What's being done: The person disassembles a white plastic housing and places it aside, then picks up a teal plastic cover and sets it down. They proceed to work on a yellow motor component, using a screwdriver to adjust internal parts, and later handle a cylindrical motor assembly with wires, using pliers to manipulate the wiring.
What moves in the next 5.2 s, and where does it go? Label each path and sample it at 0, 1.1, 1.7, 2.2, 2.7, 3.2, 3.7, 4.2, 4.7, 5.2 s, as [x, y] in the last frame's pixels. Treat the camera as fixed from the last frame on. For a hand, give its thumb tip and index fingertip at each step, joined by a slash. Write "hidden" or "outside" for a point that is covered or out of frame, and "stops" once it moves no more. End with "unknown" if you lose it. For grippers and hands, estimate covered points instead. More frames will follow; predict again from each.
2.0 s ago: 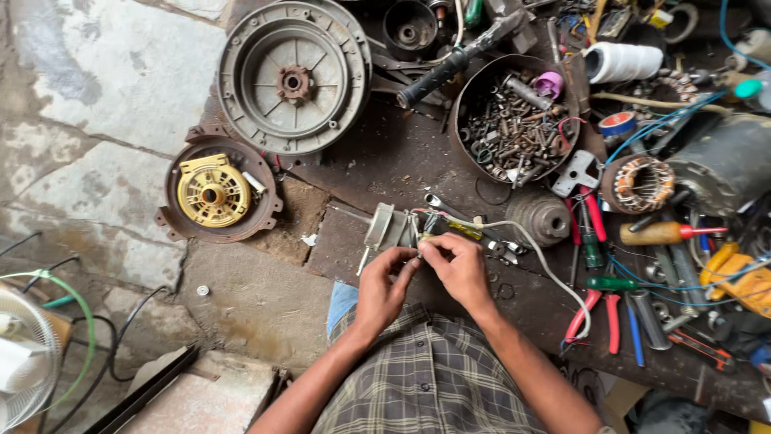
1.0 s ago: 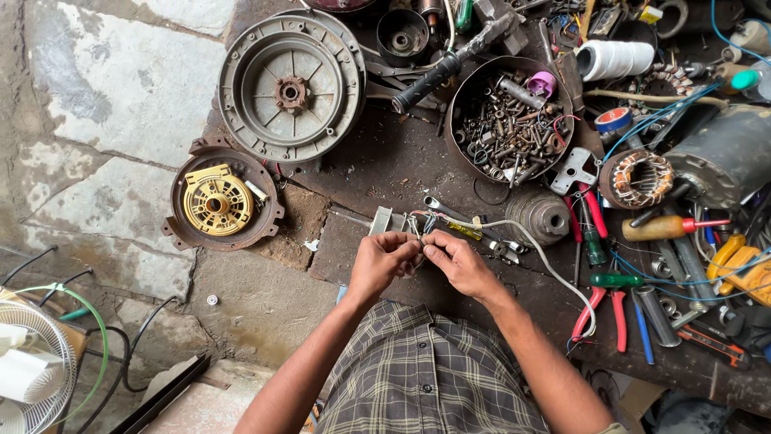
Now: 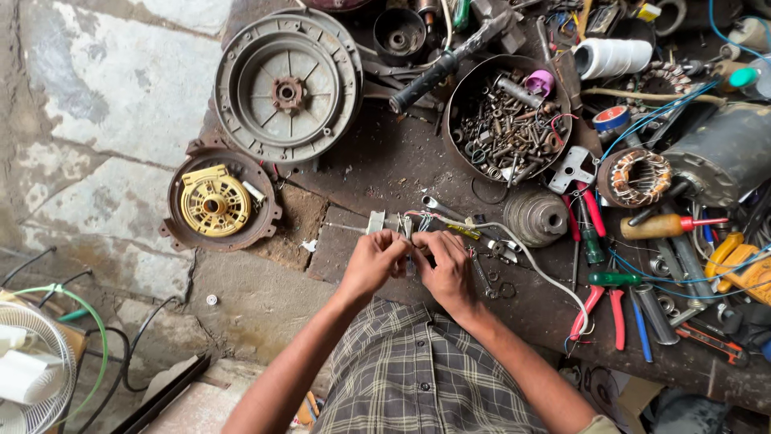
white cylindrical capacitor: hidden [436, 269] hidden hidden hidden [423, 268] [424, 264] [425, 259] [452, 248] [438, 250]
left hand: [405, 242]/[405, 253] [417, 245]/[414, 235] [411, 241]/[412, 230] [411, 234]/[413, 228] [409, 239]/[407, 235] [398, 248]/[400, 234] [401, 243]/[402, 238] [407, 240]/[409, 235] [401, 226]/[406, 219] [395, 204]/[400, 187]
right hand: [413, 251]/[417, 242] [433, 236]/[430, 230] [431, 244]/[428, 234] [422, 239]/[421, 231] [434, 222]/[436, 224] [440, 228]/[435, 224] [414, 252]/[419, 245] [435, 233]/[436, 235] [490, 221]/[487, 215] [415, 241]/[425, 228]

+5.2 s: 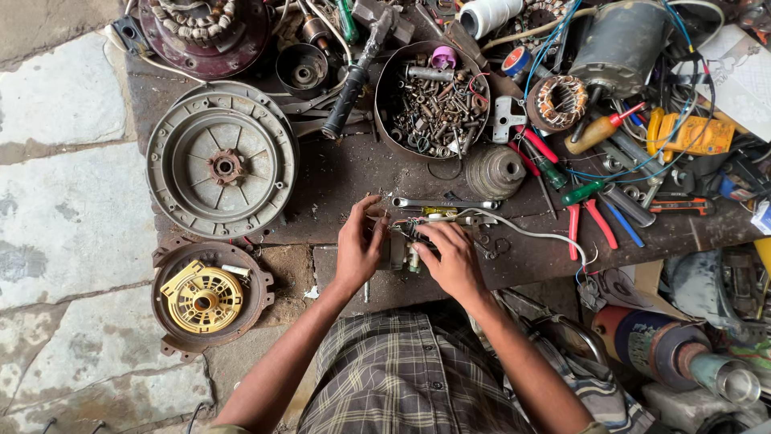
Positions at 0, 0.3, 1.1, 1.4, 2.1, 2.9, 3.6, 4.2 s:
white cylindrical capacitor: [442, 244] [435, 249] [442, 255] [436, 251] [439, 251] [442, 249] [461, 299] [477, 271]
left hand: [385, 221]/[382, 204] [399, 242]/[405, 227] [412, 240]/[412, 229] [412, 241]/[411, 230] [412, 237]/[411, 229] [411, 242]/[408, 235] [411, 247]/[413, 241] [409, 234]/[404, 226]
right hand: [417, 245]/[421, 229] [420, 242]/[424, 236] [421, 245]/[425, 236] [420, 237]/[424, 233] [421, 240]/[423, 231] [444, 215]/[439, 216] [429, 252]/[429, 248] [481, 257]/[479, 244]

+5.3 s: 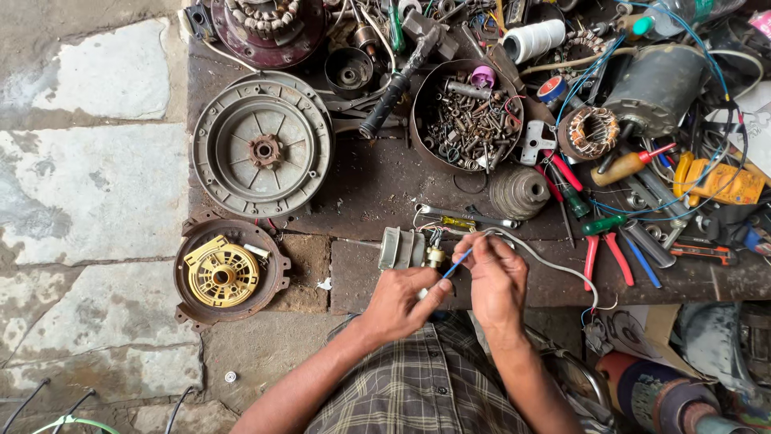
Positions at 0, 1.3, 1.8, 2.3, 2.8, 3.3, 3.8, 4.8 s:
small grey electric motor with shaft and wires: [406, 248] [406, 248] [398, 246] [401, 246] [398, 247] [410, 250] [410, 319] [388, 288]
white cylindrical capacitor: [425, 294] [240, 252] stops
stepped metal cone pulley: [520, 192] [520, 192] [520, 192] [520, 192] [520, 192] [520, 192] [515, 188] [372, 214]
left hand: [439, 293]/[426, 302] [255, 243]/[221, 234] [357, 251]/[352, 249] [353, 241]/[359, 245] [364, 248]/[348, 239] [430, 251]/[380, 228] [408, 338]/[387, 284] [371, 284]/[378, 259]
right hand: [499, 236]/[486, 234] [427, 204]/[426, 198] [432, 258]/[436, 242] [430, 265]/[438, 241] [428, 269]/[438, 245] [460, 272]/[462, 255] [512, 203]/[533, 165] [383, 239]/[374, 193]

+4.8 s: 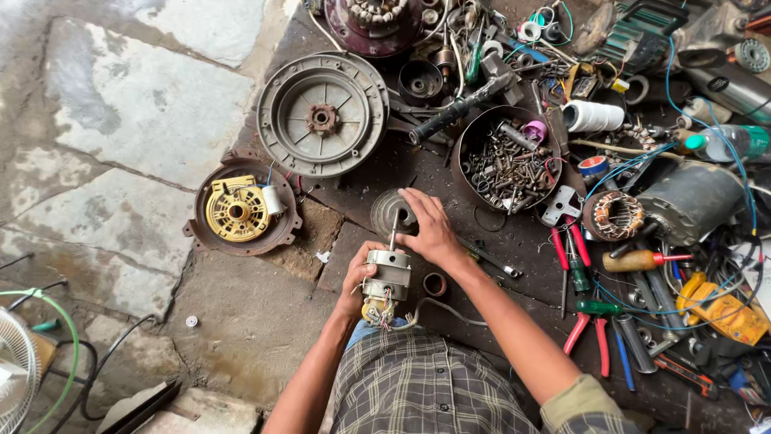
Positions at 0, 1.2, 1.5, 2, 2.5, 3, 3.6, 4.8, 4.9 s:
small grey electric motor with shaft and wires: [385, 280] [388, 273] [387, 268] [379, 278] [375, 281] [378, 311] [389, 278] [382, 263] [383, 264]
left hand: [372, 268]/[386, 251] [364, 255]/[379, 242] [363, 251]/[381, 238] [357, 256]/[383, 248] [356, 255]/[382, 252] [369, 273]/[397, 281] [371, 248]/[388, 247] [359, 240]/[372, 239] [355, 248]/[375, 248]
right hand: [396, 239]/[405, 193] [421, 261]/[411, 251] [421, 237]/[417, 228] [404, 218]/[398, 210] [406, 220]/[406, 217] [424, 279]/[419, 258] [414, 234]/[406, 214] [400, 301]/[417, 228] [401, 292]/[414, 229]

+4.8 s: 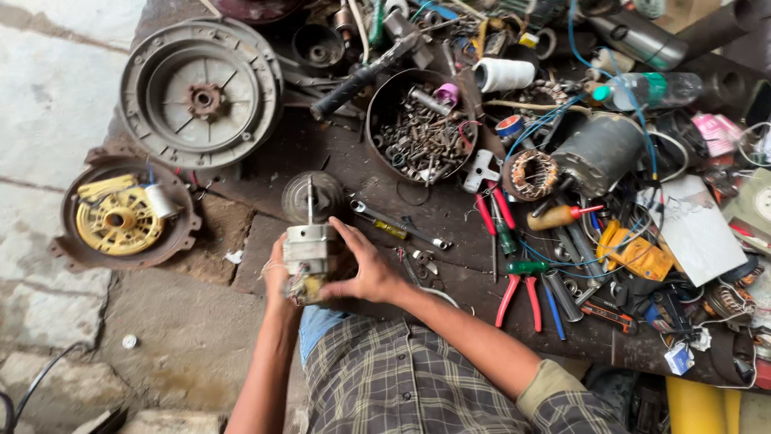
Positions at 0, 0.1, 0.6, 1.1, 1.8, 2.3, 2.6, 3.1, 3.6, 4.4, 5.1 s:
small grey electric motor with shaft and wires: [308, 257] [309, 257] [324, 254] [336, 260] [327, 258] [319, 259] [321, 256] [324, 254] [327, 255] stops
large red-handled pliers: [489, 197] [489, 197] [489, 197] [496, 197] [495, 225] [484, 287] [553, 274] [456, 216] [348, 206] [341, 208] [340, 210]
left hand: [281, 235]/[298, 232] [276, 245]/[300, 241] [310, 243]/[316, 234] [311, 247]/[338, 245] [297, 243]/[327, 240] [293, 244]/[323, 241] [296, 240]/[326, 239] stops
right hand: [324, 296]/[334, 216] [324, 287]/[331, 217] [458, 214]/[467, 205] [485, 213]/[499, 203] [505, 260]/[490, 266] [502, 313]/[492, 300] [553, 325]/[549, 297] [462, 235]/[441, 238] [345, 218]/[370, 214] stops

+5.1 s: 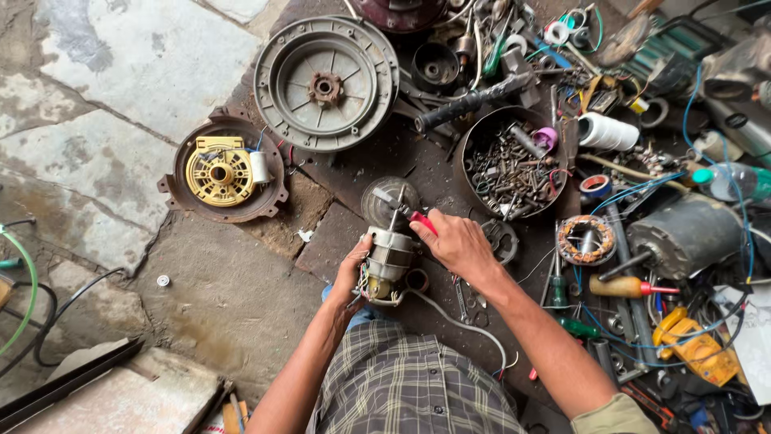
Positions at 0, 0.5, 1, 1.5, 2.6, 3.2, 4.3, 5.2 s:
small grey electric motor with shaft and wires: [388, 259] [390, 258] [389, 257] [387, 257] [395, 282] [385, 296] [419, 294] [416, 286]
large red-handled pliers: [416, 217] [424, 214] [422, 213] [426, 217] [428, 235] [470, 257] [473, 300] [459, 302]
left hand: [366, 234]/[387, 234] [366, 236]/[388, 236] [364, 233]/[392, 237] [362, 233]/[393, 239] [397, 299]/[382, 263] [393, 300]/[388, 290] [431, 279]/[431, 264] [421, 278]/[423, 264]
right hand: [418, 224]/[438, 230] [420, 221]/[439, 226] [425, 225]/[448, 228] [424, 223]/[446, 228] [414, 267]/[410, 245] [455, 285]/[457, 267] [475, 334]/[491, 315] [478, 335]/[479, 324]

